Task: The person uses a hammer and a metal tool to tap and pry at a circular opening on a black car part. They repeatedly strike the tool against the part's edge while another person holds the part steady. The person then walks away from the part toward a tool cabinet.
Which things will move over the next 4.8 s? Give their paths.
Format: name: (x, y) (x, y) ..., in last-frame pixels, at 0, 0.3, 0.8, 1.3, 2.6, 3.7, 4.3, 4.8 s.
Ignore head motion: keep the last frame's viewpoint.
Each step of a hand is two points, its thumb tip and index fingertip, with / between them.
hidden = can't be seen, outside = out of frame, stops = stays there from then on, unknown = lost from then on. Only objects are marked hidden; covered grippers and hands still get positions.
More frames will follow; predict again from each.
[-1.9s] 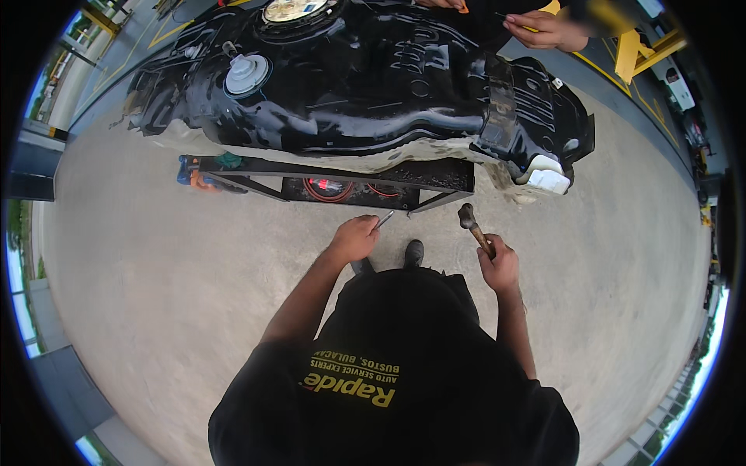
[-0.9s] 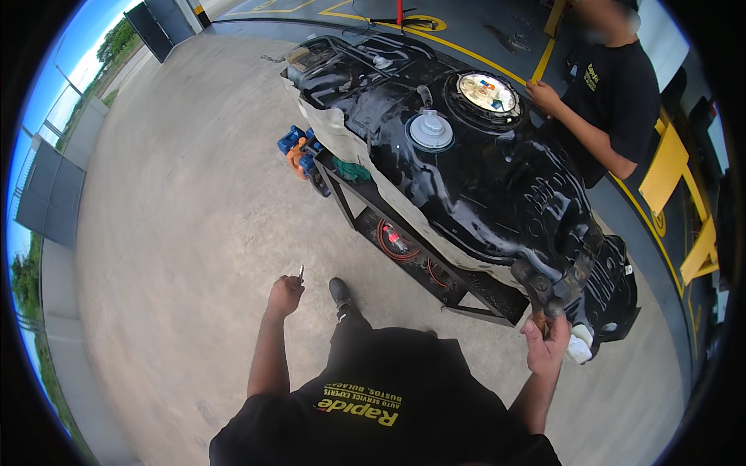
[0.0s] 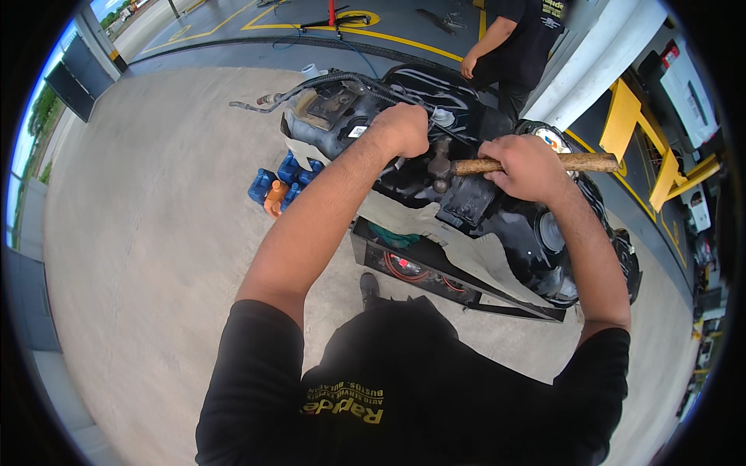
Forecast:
wooden-handled ball-peen hammer: (513, 164) (487, 149) (478, 151) (415, 121) (269, 49) (264, 16) (264, 33) (281, 8)
slim metal punch tool: (400, 161) (390, 156) (331, 139) (339, 116) (166, 178) hidden (204, 37) (214, 37)
left hand: (412, 142)/(411, 136) (403, 137)/(404, 133) (342, 121)/(343, 114) (328, 121)/(332, 111) (166, 176)/(166, 177) (178, 95)/(177, 97) (204, 37)/(204, 38) (216, 36)/(214, 39)
right hand: (496, 176)/(490, 159) (479, 167)/(472, 150) (477, 158)/(465, 139) (382, 146)/(373, 132) (259, 57)/(268, 26) (261, 17)/(275, 9) (261, 34)/(261, 35) (277, 9)/(280, 10)

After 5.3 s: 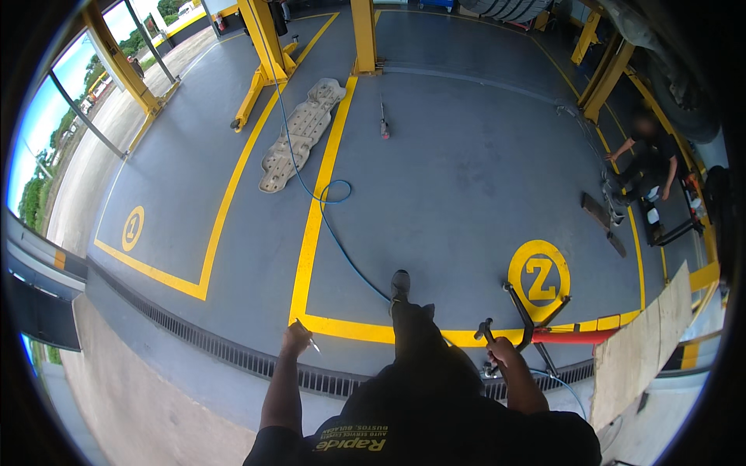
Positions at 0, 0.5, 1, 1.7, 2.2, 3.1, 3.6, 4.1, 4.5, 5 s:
wooden-handled ball-peen hammer: (492, 344) (448, 125) (464, 78) (445, 21) (432, 2) outside outside outside stops
slim metal punch tool: (308, 336) (337, 252) (367, 105) (385, 29) (392, 5) outside outside outside hidden hidden
left hand: (311, 336)/(305, 335) (342, 248)/(339, 256) (366, 104)/(365, 107) (403, 50)/(401, 55) (393, 4)/(392, 6) outside outside outside outside outside
right hand: (486, 346)/(487, 350) (452, 146)/(453, 148) (471, 97)/(473, 98) (452, 31)/(454, 32) (440, 17)/(443, 19) outside outside outside stops

